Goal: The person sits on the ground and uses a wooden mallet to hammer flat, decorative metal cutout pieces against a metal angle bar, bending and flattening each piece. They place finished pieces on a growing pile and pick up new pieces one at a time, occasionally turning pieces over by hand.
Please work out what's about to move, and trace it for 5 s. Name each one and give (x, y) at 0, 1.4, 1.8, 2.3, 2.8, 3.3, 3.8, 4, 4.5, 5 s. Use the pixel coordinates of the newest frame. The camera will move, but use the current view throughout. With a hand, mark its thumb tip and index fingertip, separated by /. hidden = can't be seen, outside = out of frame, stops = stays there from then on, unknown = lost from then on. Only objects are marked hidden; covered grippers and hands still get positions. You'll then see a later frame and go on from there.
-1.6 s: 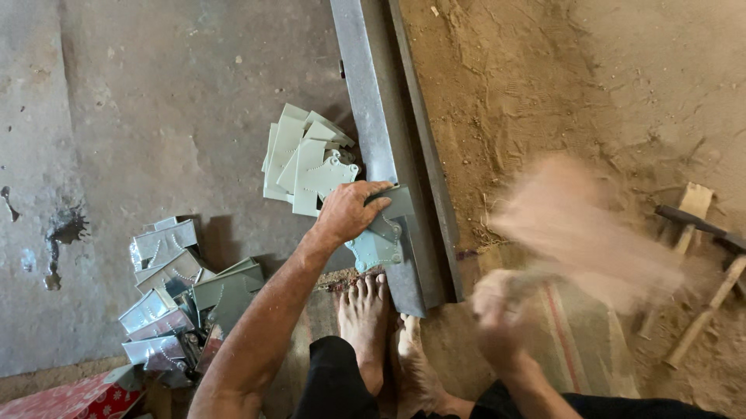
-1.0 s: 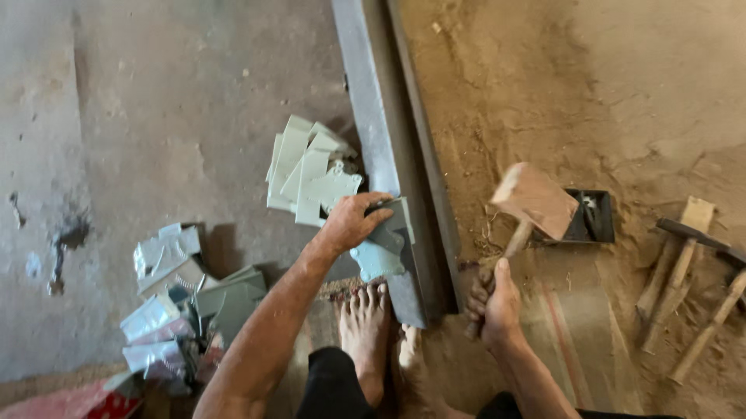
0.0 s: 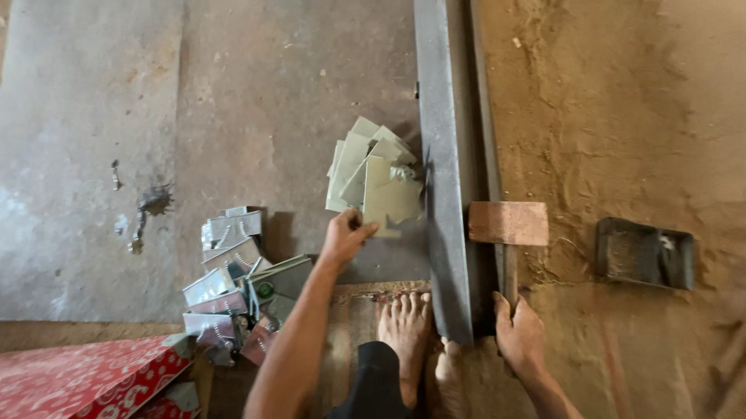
wooden mallet: (508, 225) (576, 216) (522, 221) (588, 219) (541, 249) outside (529, 231) (544, 226) (505, 224) (508, 226)
metal cutout with purple corner: (390, 196) (420, 211) (419, 208) (423, 210) (440, 238) (435, 256) (434, 253) (433, 252) (335, 269) (247, 284)
left hand: (378, 227)/(363, 227) (434, 230)/(435, 229) (432, 227)/(434, 224) (432, 229)/(432, 224) (421, 216)/(433, 211) (447, 234)/(449, 213) (445, 232)/(445, 213) (448, 234)/(448, 215) (295, 245)/(279, 218) (380, 211)/(367, 187)
right hand: (499, 295)/(503, 302) (573, 311)/(569, 322) (531, 308)/(529, 306) (559, 294)/(540, 306) (537, 322)/(532, 346) (588, 325)/(578, 328) (560, 299)/(537, 319) (536, 295)/(524, 318) (495, 298)/(505, 307) (498, 299)/(504, 309)

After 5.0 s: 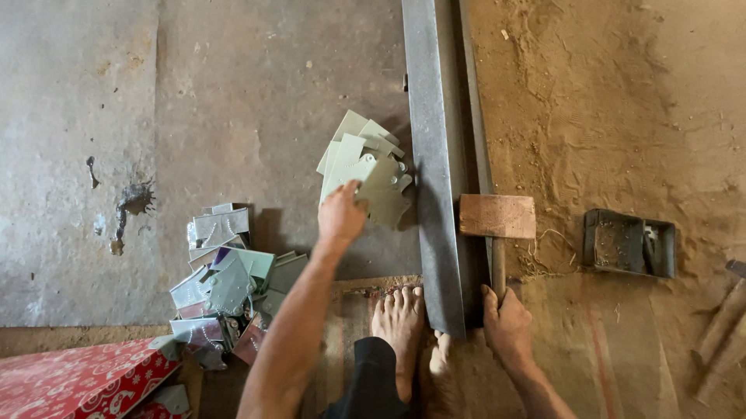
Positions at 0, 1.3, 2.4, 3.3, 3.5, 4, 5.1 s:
wooden mallet: (498, 218) (578, 209) (504, 223) (639, 224) (534, 248) (606, 220) (507, 216)
gray-green metal cutout: (380, 192) (417, 213) (415, 213) (430, 252) (429, 253) (429, 252) (276, 281)
gray metal cutout: (344, 163) (344, 163) (344, 163) (344, 163) (344, 163) (344, 163) (363, 186)
left hand: (371, 205)/(357, 181) (420, 230)/(427, 227) (419, 229)/(422, 227) (442, 234)/(445, 211) (441, 235)/(443, 212) (444, 233)/(445, 210) (360, 202)/(327, 171)
right hand: (489, 290)/(495, 299) (574, 316)/(580, 316) (519, 298)/(509, 319) (574, 320)/(564, 323) (531, 312)/(529, 315) (561, 288)/(539, 309) (501, 315)/(503, 318)

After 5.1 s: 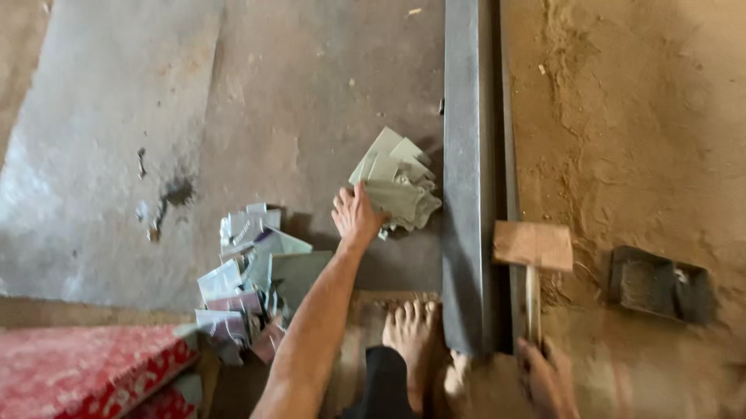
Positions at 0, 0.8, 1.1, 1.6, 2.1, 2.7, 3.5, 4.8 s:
wooden mallet: (533, 247) (625, 184) (573, 170) (623, 242) (651, 234) (519, 257) (519, 244) (518, 271)
gray metal cutout: (394, 203) (485, 253) (467, 269) (447, 231) (445, 232) (448, 223) (457, 268) (330, 294)
left hand: (388, 218)/(360, 185) (439, 266)/(439, 238) (448, 295)/(464, 292) (441, 247)/(458, 253) (437, 248)/(446, 255) (439, 243)/(445, 245) (463, 248)/(465, 224) (378, 213)/(351, 209)
right hand: (519, 346)/(521, 349) (517, 290)/(544, 295) (519, 301)/(534, 305) (595, 351)/(591, 351) (576, 333)/(563, 337) (523, 342)/(520, 348) (542, 336)/(543, 336) (519, 347)/(519, 370)

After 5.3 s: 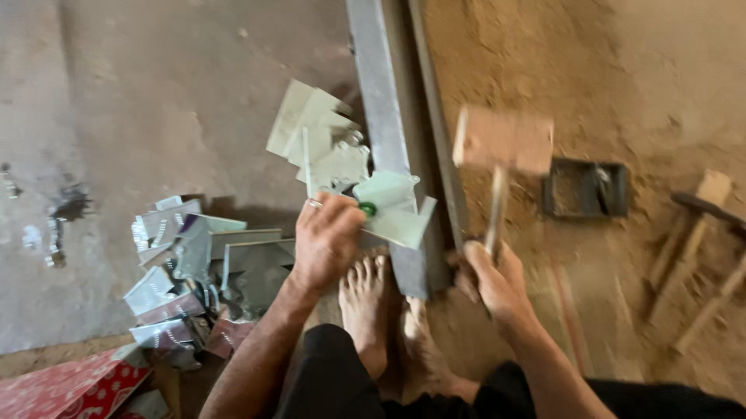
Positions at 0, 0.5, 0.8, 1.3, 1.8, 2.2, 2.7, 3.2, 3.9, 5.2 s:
wooden mallet: (504, 142) (519, 106) (487, 126) (635, 223) (467, 173) (497, 176) (559, 165) (454, 181) (452, 186) (483, 142)
metal cutout with green circle: (390, 209) (393, 224) (371, 186) (371, 184) (372, 177) (374, 177) (398, 211) (388, 219) (373, 225) (244, 265)
metal cutout with purple patch: (333, 163) (333, 163) (333, 163) (333, 163) (333, 163) (333, 163) (333, 163) (333, 163) (333, 163) (376, 206)
left hand: (351, 220)/(352, 217) (379, 257)/(391, 251) (379, 202)/(382, 195) (376, 194)/(376, 186) (376, 193)/(378, 184) (376, 192)/(378, 185) (389, 182)/(392, 169) (398, 188)/(395, 167) (383, 201)/(383, 181) (322, 224)/(330, 208)
right hand: (471, 247)/(466, 266) (451, 247)/(468, 245) (472, 247)/(480, 248) (509, 274)/(504, 273) (489, 256)/(483, 267) (490, 253)/(476, 269) (520, 260)/(521, 278) (488, 263)/(495, 265) (468, 261)/(463, 283) (464, 250)/(456, 273)

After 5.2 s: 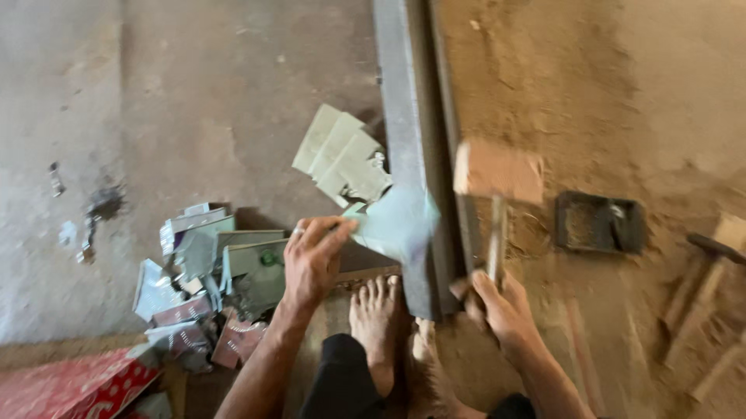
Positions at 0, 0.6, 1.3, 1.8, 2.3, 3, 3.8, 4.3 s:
wooden mallet: (499, 172) (486, 138) (578, 259) (514, 180) (559, 203) (578, 180) (475, 215) (463, 219)
metal cutout with purple patch: (394, 225) (403, 240) (391, 203) (389, 193) (391, 196) (407, 232) (395, 246) (265, 257)
left hand: (341, 238)/(350, 224) (408, 270)/(424, 265) (398, 213)/(402, 210) (398, 209)/(401, 207) (399, 210)/(400, 205) (413, 205)/(418, 190) (389, 217)/(394, 202) (338, 194)/(312, 167)
right hand: (477, 274)/(467, 298) (456, 271)/(471, 273) (514, 294)/(516, 295) (516, 263)/(504, 279) (502, 275)/(489, 289) (535, 289)/(530, 295) (476, 287)/(471, 310) (465, 292)/(465, 311)

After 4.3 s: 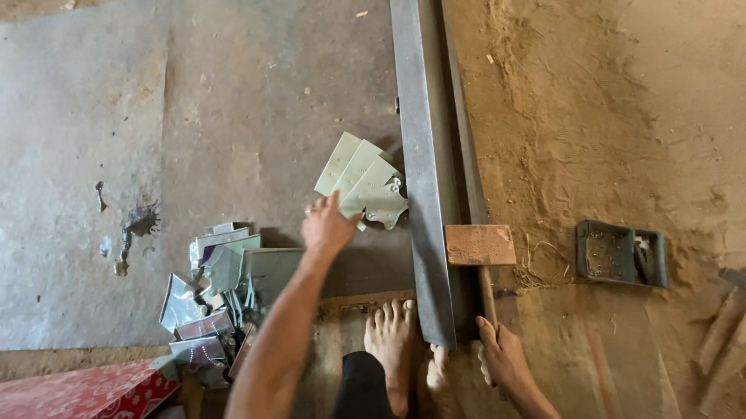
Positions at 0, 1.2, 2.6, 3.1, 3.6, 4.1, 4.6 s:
wooden mallet: (480, 246) (556, 191) (672, 264) (490, 245) (623, 198) (689, 231) (487, 260)
pale green metal cutout: (374, 194) (430, 260) (408, 219) (404, 221) (420, 261) (420, 262) (314, 293)
left hand: (357, 218)/(333, 192) (395, 296)/(392, 271) (407, 233)/(412, 224) (405, 235)/(410, 224) (428, 239)/(428, 221) (426, 238)/(427, 222) (330, 266)/(334, 245)
right hand: (482, 320)/(482, 340) (483, 286)/(498, 289) (545, 307)/(535, 320) (494, 328)/(494, 336) (568, 319)/(552, 326) (566, 317)/(547, 322) (497, 335)/(498, 361)

